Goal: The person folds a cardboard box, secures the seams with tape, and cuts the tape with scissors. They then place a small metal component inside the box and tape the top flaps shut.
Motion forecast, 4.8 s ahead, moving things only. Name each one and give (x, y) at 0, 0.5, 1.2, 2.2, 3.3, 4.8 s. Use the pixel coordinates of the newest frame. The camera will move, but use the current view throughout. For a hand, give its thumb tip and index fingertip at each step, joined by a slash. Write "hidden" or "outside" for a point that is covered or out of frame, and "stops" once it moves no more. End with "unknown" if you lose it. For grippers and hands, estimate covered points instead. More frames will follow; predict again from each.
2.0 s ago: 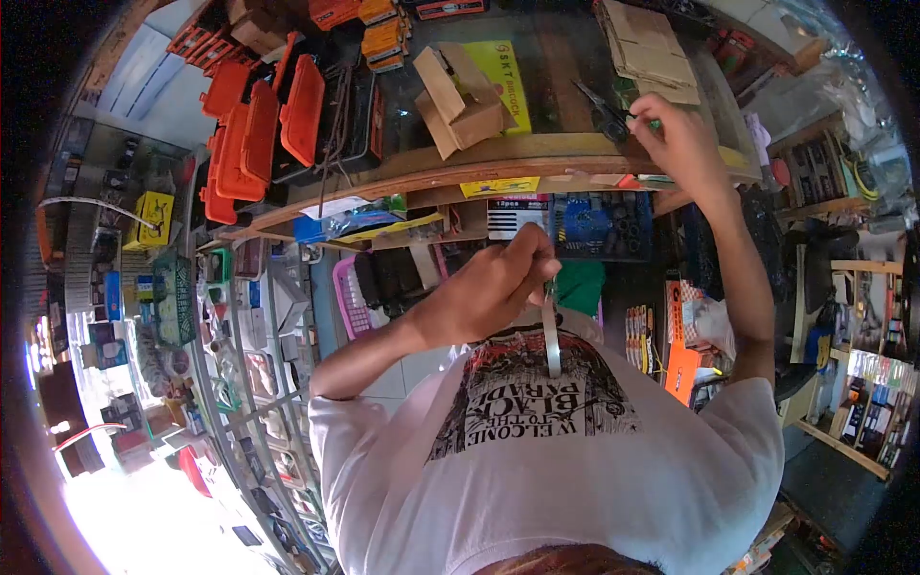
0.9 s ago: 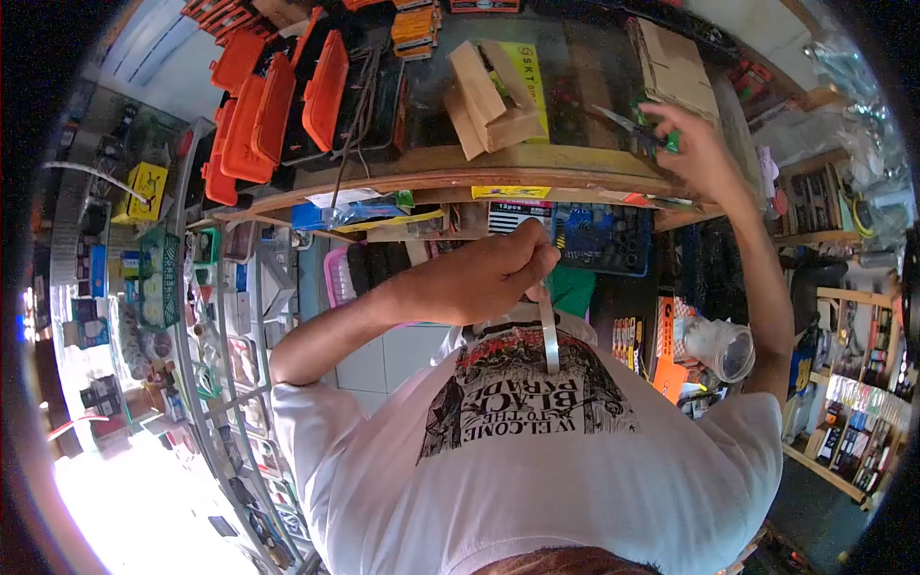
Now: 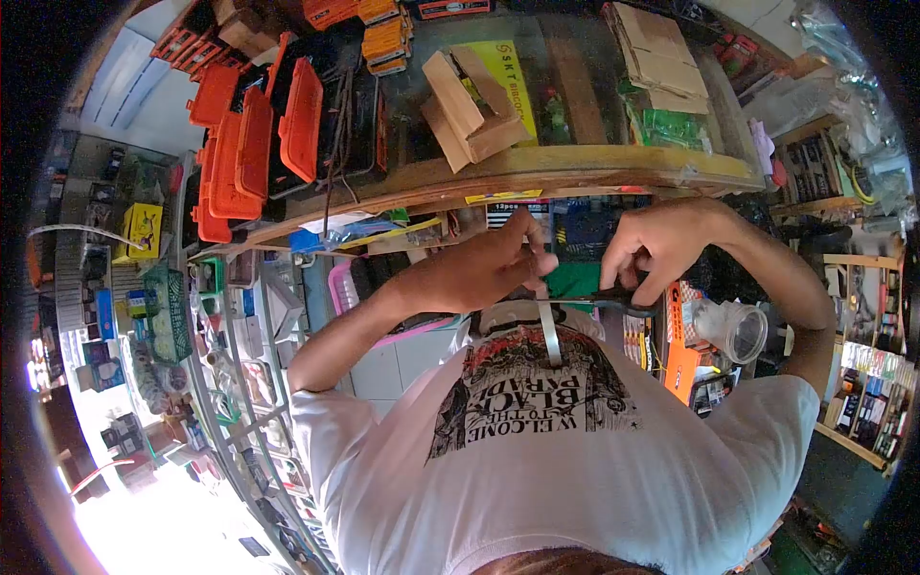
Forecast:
black-handled scissors: (604, 300) (606, 291) (614, 113) stops
roll of tape: (548, 325) (561, 312) (616, 340) (579, 342) (574, 424) (638, 148)
left hand: (552, 259)/(530, 252) (568, 335)/(542, 241) (593, 356)/(514, 267) (583, 329)/(556, 440) (585, 347)/(501, 360) (626, 157)/(628, 97)
right hand: (640, 311)/(608, 295) (646, 302)/(617, 290) (636, 126)/(635, 106) (569, 346)/(612, 329) (590, 332)/(606, 336) (634, 244)/(627, 239)

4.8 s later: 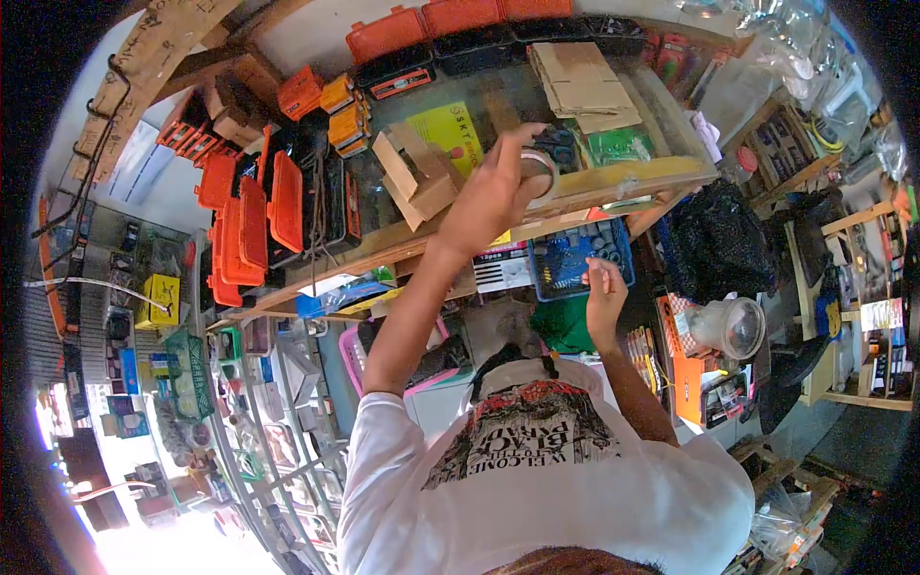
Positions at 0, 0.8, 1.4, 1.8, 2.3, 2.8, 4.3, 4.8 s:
roll of tape: (532, 175) (472, 173) stops
small cardboard box: (417, 175) (417, 175) (418, 174) (414, 173) (438, 183) (466, 200) (483, 204) (475, 204)
left hand: (544, 185)/(532, 132) (472, 281)/(465, 229) (375, 131)/(367, 112) (391, 133)/(374, 141) (378, 159)/(387, 157) (387, 203)/(397, 204) (427, 243)/(436, 220) (393, 204)/(399, 208)
right hand: (594, 265)/(588, 262) (505, 247)/(534, 186) (449, 195)/(481, 134) (396, 207)/(421, 144) (426, 203)/(461, 133) (482, 184)/(503, 129) (506, 214)/(516, 128) (490, 183)/(511, 130)

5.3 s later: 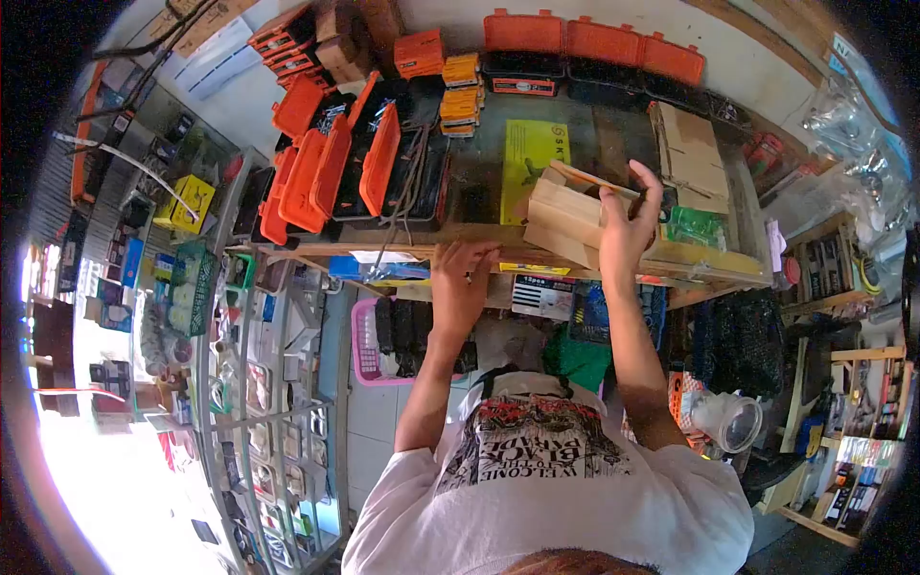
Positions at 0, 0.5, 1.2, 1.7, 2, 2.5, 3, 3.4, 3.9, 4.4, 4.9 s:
small cardboard box: (575, 216) (573, 213) (546, 206) (548, 207) stops
left hand: (491, 253)/(491, 244) (496, 247)/(491, 215) (576, 249)/(588, 218) (579, 248)/(585, 218) (579, 250)/(584, 219) (581, 246)/(577, 213) (582, 249)/(584, 210) (574, 251)/(585, 211) stops
right hand: (607, 188)/(631, 163) (606, 187)/(631, 163) (616, 189)/(611, 169) (601, 203)/(615, 174) (642, 219)/(645, 192) (667, 262)/(638, 226) (662, 265)/(632, 229) (664, 261)/(631, 226) (661, 260)/(632, 226) (631, 243)/(618, 239) (608, 232)/(597, 246)

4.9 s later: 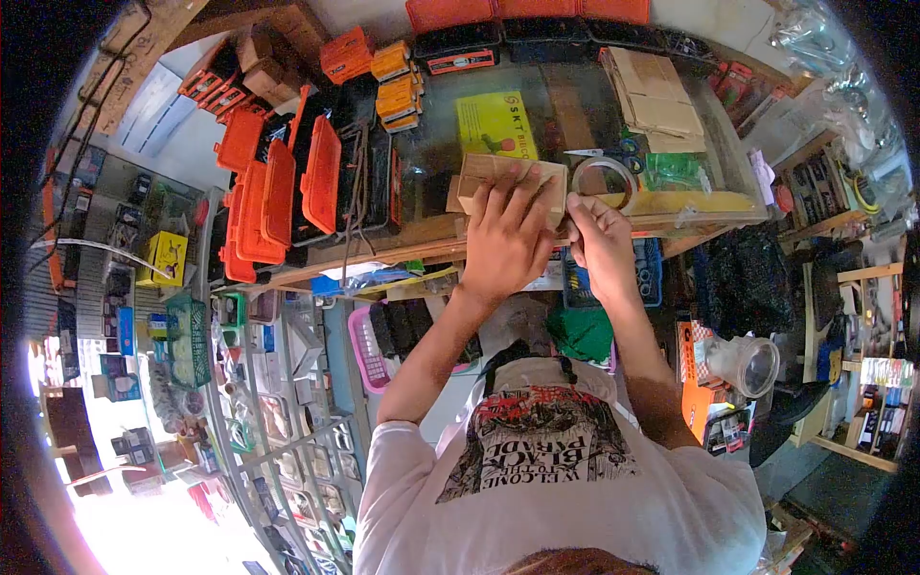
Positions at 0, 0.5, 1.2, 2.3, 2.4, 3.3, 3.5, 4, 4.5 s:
roll of tape: (604, 185) (604, 185) (604, 185) (604, 185) (604, 185) (605, 181) (605, 182) (600, 271) (563, 360)
small cardboard box: (512, 187) (509, 186) (502, 179) (505, 181) (502, 181) (517, 166) (515, 162) (510, 175) (510, 175)
left hand: (545, 230)/(545, 186) (552, 224)/(543, 189) (547, 224)/(540, 175) (557, 207)/(551, 178) (553, 210)/(556, 179) (566, 171)/(557, 130) (563, 214)/(572, 181) (599, 315)/(612, 286) (573, 376)/(566, 364)
right hand: (575, 196)/(567, 213) (567, 201)/(567, 222) (545, 254)/(557, 205) (554, 243)/(569, 193) (562, 252)/(567, 210) (638, 202)/(634, 191) (638, 209)/(636, 194) (610, 305)/(603, 290) (576, 369)/(574, 357)

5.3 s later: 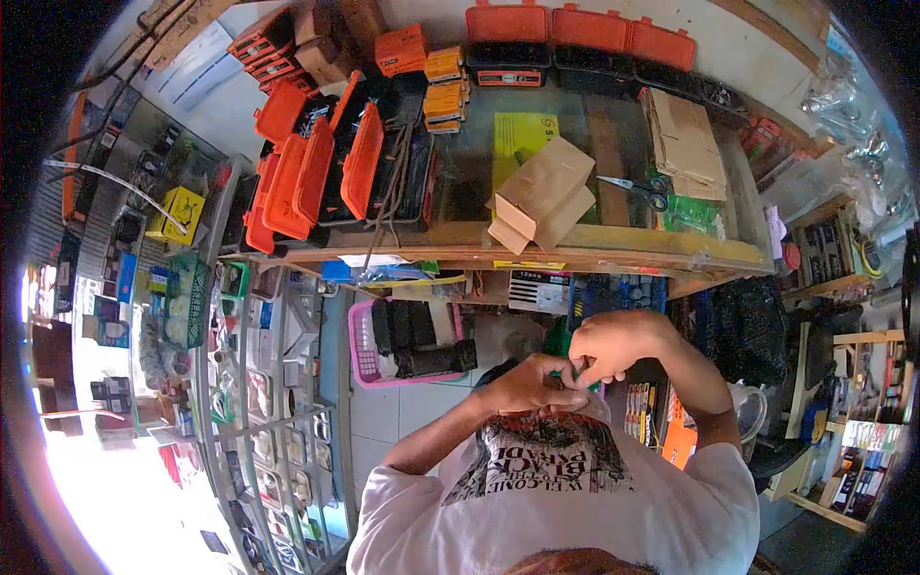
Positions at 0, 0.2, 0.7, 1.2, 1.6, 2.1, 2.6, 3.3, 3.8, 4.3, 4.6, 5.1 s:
black-handled scissors: (637, 187) (637, 187) (639, 188) (638, 188) (658, 192) (585, 364) (561, 379) (561, 381) (562, 376) (660, 213) (632, 207) (632, 207)
roll of tape: (569, 377) (573, 378) (546, 382) (515, 389) (513, 395) (520, 391) (518, 396) (518, 398) (518, 385) (517, 371) (522, 377) (510, 334)
left hand: (584, 399)/(567, 397) (584, 390)/(572, 395) (535, 373)/(540, 375) (506, 363)/(507, 363) (510, 361)/(509, 357) (511, 359)/(512, 359) (513, 362)/(514, 362) (516, 365)/(516, 366) (525, 399)/(503, 350) (539, 402)/(482, 328) (529, 419)/(459, 276) (536, 375)/(555, 327)
right hand: (584, 386)/(596, 377) (587, 378)/(600, 374) (658, 205)/(658, 196) (659, 203)/(651, 176) (673, 217)/(665, 184) (613, 386)/(592, 356) (579, 393)/(566, 377) (582, 389)/(569, 378) (586, 383)/(574, 375) (676, 230)/(679, 217) (615, 239)/(613, 226) (556, 271)/(536, 287)

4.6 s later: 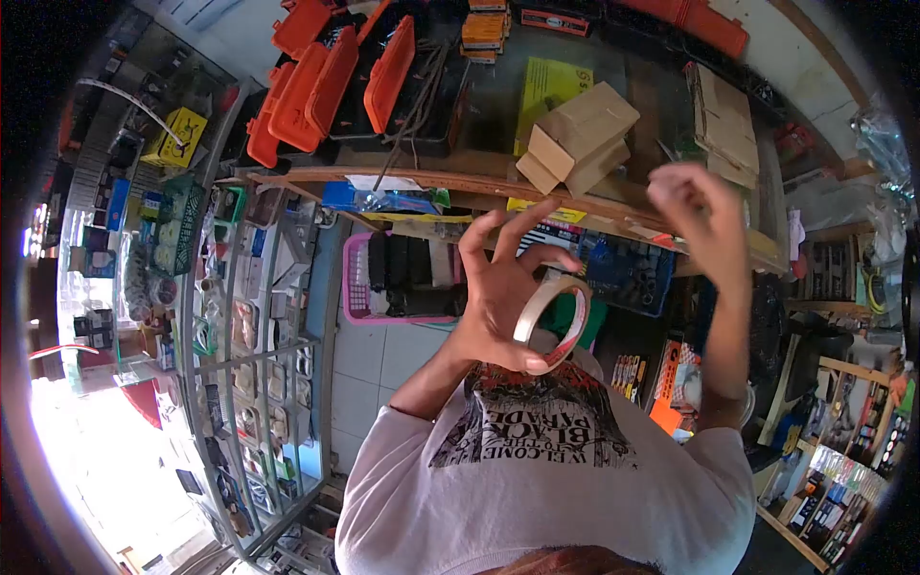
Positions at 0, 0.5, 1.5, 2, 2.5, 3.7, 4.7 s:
roll of tape: (553, 322) (538, 275) (515, 247) (526, 232) (529, 239) (540, 221) (523, 195)
left hand: (549, 372)/(494, 199) (555, 325)/(590, 272) (528, 262)/(524, 164) (548, 254)/(521, 146) (547, 260)/(523, 153) (540, 228)/(552, 145) (532, 194)/(516, 117)
right hand: (658, 194)/(657, 181) (605, 210)/(575, 226) (575, 129)/(578, 117) (559, 155)/(560, 140) (555, 168)/(555, 153) (567, 174)/(557, 135) (623, 187)/(636, 166)

